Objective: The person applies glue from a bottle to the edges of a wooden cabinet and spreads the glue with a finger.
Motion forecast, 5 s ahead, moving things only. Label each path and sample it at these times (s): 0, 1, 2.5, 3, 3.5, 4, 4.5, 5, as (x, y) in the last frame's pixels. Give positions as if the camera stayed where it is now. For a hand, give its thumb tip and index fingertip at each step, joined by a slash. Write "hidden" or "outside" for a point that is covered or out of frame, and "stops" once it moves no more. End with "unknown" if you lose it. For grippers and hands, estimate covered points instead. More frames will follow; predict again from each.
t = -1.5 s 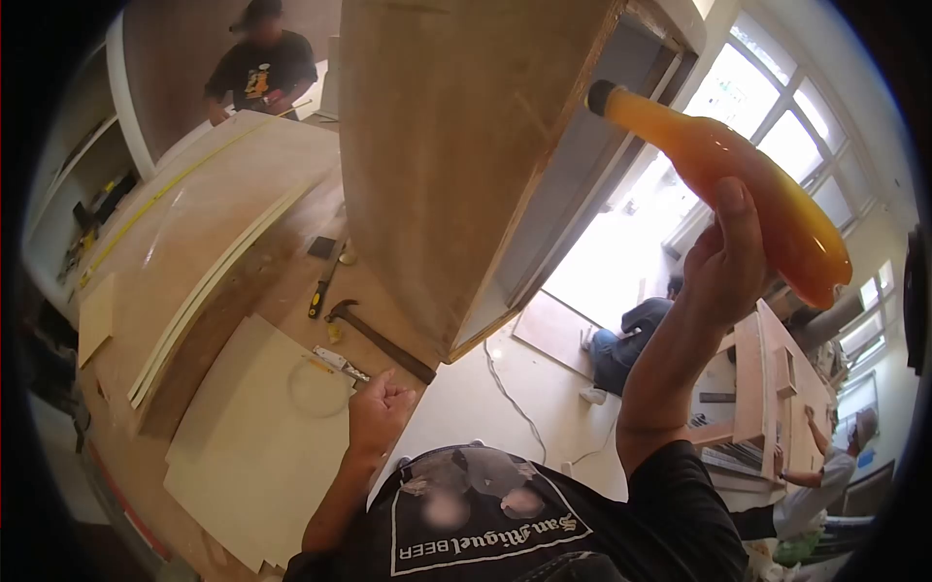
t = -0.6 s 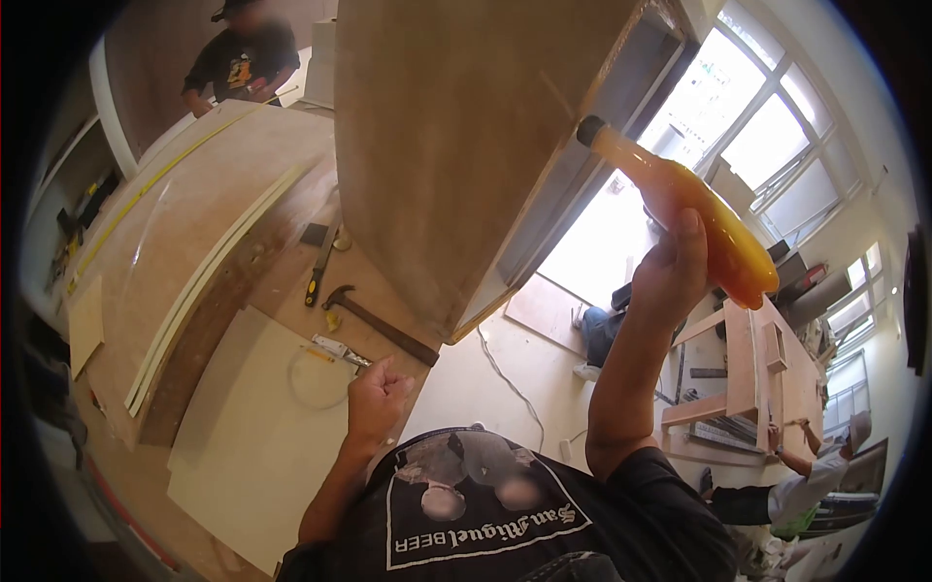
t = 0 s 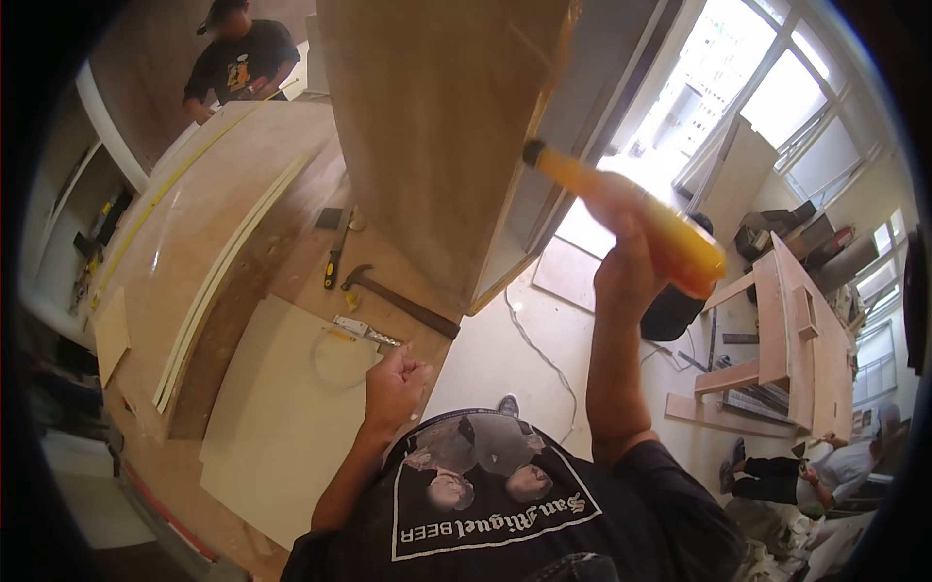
plastic bottle of amber glue: (633, 215) (603, 248) (553, 297) (545, 307) (585, 268) (636, 207) (618, 233) (673, 172)
left hand: (425, 368)/(412, 346) (421, 378)/(406, 356) (435, 384)/(419, 361) stops
right hand: (620, 225)/(647, 200) (585, 256)/(609, 235) (533, 302)/(551, 284) (526, 312)/(545, 293) (556, 272)/(578, 255) (594, 217)/(613, 199) (589, 236)/(609, 218) (642, 170)/(666, 152)

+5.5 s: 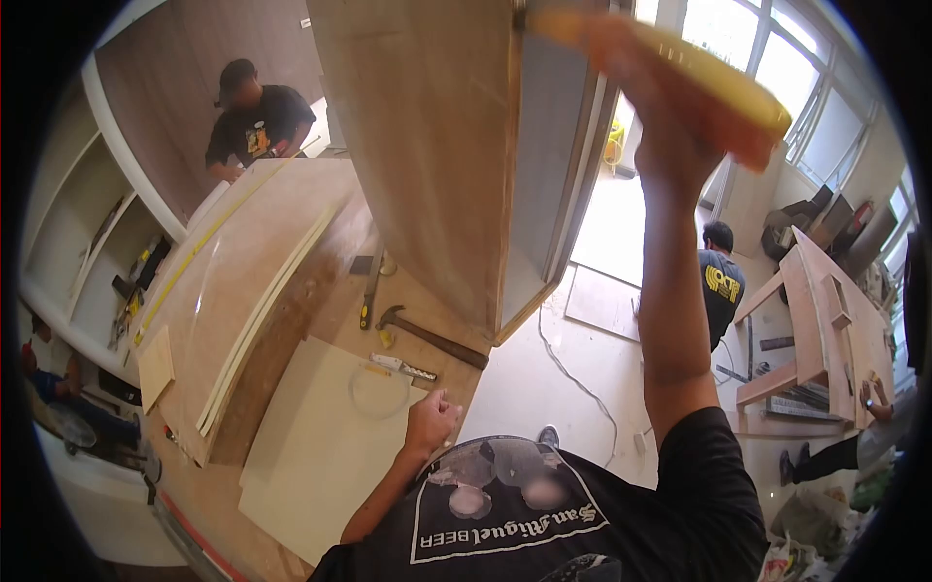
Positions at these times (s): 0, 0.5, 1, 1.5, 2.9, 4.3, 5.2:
plastic bottle of amber glue: (670, 76) (630, 221) (596, 323) (673, 298) (641, 244) (637, 271) (647, 251)
left hand: (459, 409)/(445, 394) (464, 390)/(452, 363) (529, 345)/(528, 308) (596, 310)/(606, 299) (626, 236)/(610, 193) (539, 50)/outside (577, 20)/outside
right hand: (617, 79)/(646, 52) (645, 232)/(635, 202) (620, 314)/(601, 311) (678, 296)/(680, 284) (655, 238)/(639, 237) (647, 260)/(637, 266) (657, 241)/(646, 243)

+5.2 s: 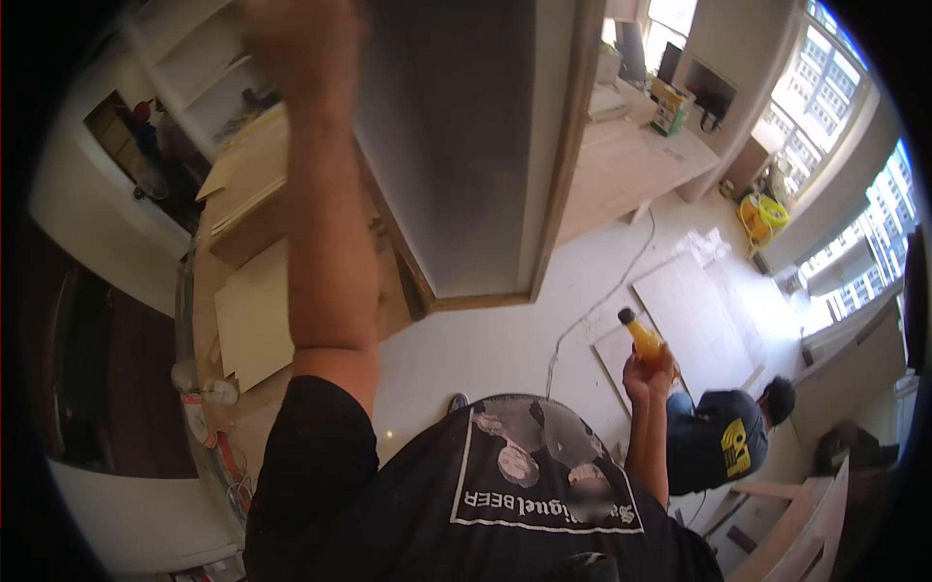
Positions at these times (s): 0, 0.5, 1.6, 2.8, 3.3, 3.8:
plastic bottle of amber glue: (647, 343) (650, 322) (684, 307) (682, 311) (666, 322) (658, 340)
left hand: outside (560, 218)/(553, 148) (591, 313)/(622, 297) (592, 332)/(615, 294) (540, 222)/(620, 149) outside
right hand: (666, 343)/(655, 335) (670, 320)/(661, 317) (687, 301)/(695, 290) (685, 307)/(687, 296) (679, 319)/(673, 314) (670, 338)/(664, 333)

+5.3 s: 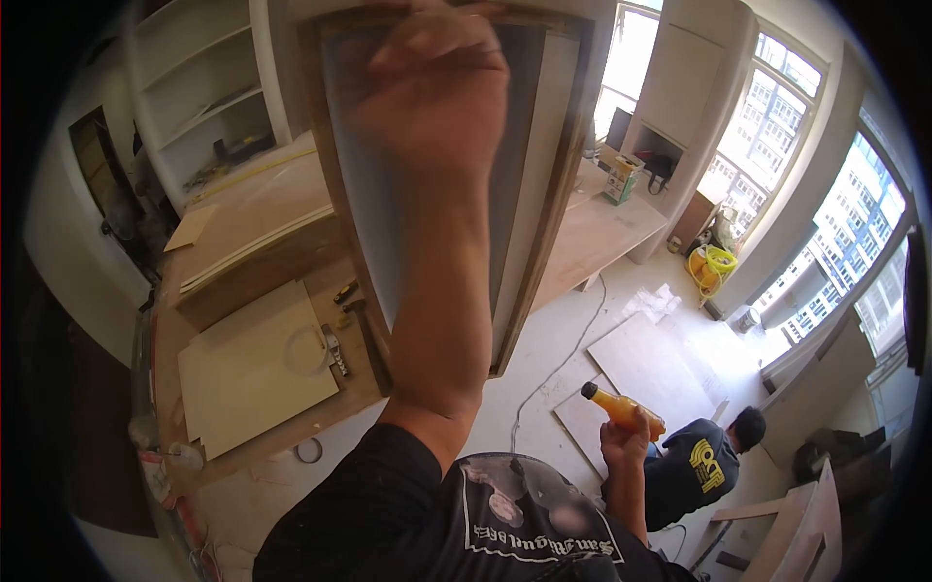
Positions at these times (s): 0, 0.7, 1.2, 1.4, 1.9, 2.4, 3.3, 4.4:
plastic bottle of amber glue: (623, 412) (617, 417) (597, 399) (599, 386) (621, 381) (654, 374) (642, 372) (639, 373)
left hand: (360, 36)/(466, 8) (511, 108)/(478, 19) (500, 86)/(526, 12) (501, 82)/(563, 20) (442, 172)/(411, 99) (557, 403)/(572, 377) (547, 401)/(574, 382) (545, 396)/(576, 382)
right hand: (639, 406)/(630, 405) (630, 411)/(621, 411) (610, 394)/(599, 394) (613, 382)/(599, 379) (638, 380)/(625, 373) (658, 373)/(663, 357) (638, 369)/(646, 352) (640, 368)/(647, 354)

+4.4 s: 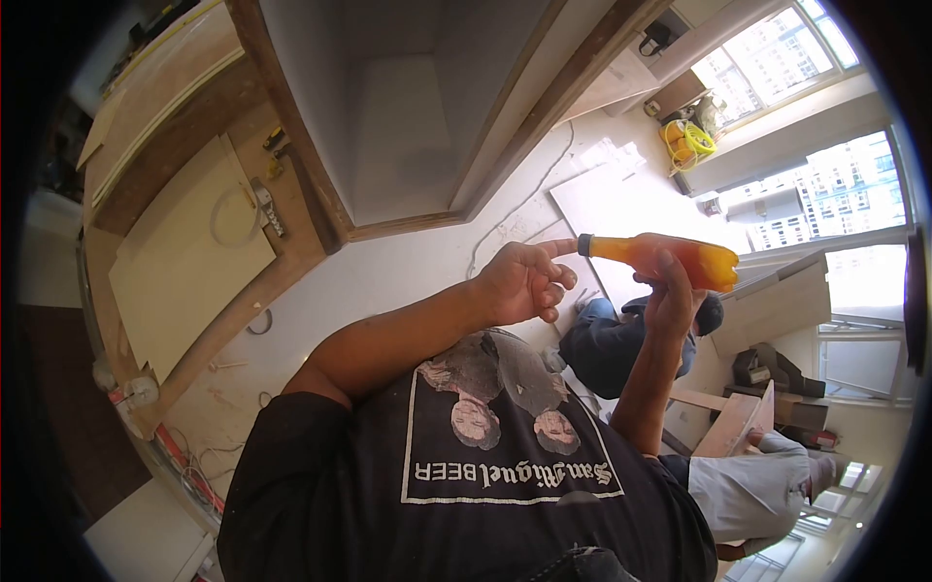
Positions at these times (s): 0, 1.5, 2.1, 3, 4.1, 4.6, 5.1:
plastic bottle of amber glue: (664, 258) (606, 264) (593, 264) (595, 279) (573, 276) (564, 274) (554, 267)
right hand: (669, 254)/(674, 237) (626, 263)/(611, 257) (613, 261)/(595, 256) (616, 276)/(595, 270) (595, 271)/(577, 269) (585, 266)/(567, 265) (575, 259)/(557, 260)

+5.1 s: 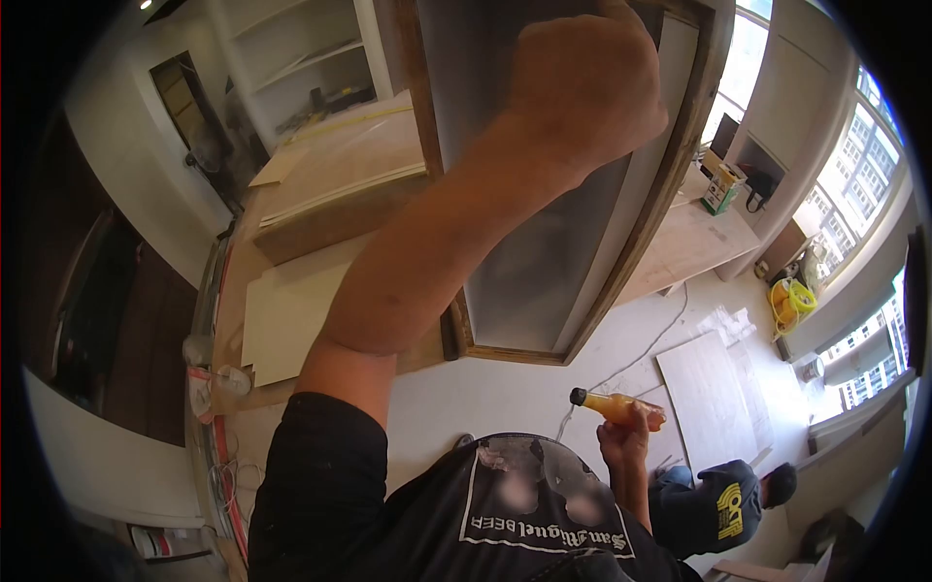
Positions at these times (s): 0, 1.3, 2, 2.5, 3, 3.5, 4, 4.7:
plastic bottle of amber glue: (619, 409) (676, 406) (702, 398) (702, 393) (697, 394) (642, 401) stops
left hand: (613, 66)/outside (548, 253)/(575, 153) (608, 403)/(630, 393) (604, 389)/(635, 385) (596, 386)/(633, 377) (436, 258)/(479, 36) (364, 29)/outside (457, 63)/outside
right hand: (638, 403)/(624, 403) (695, 409)/(683, 401) (700, 398)/(711, 381) (705, 389)/(711, 378) (701, 388)/(707, 380) (665, 401)/(652, 397) stops

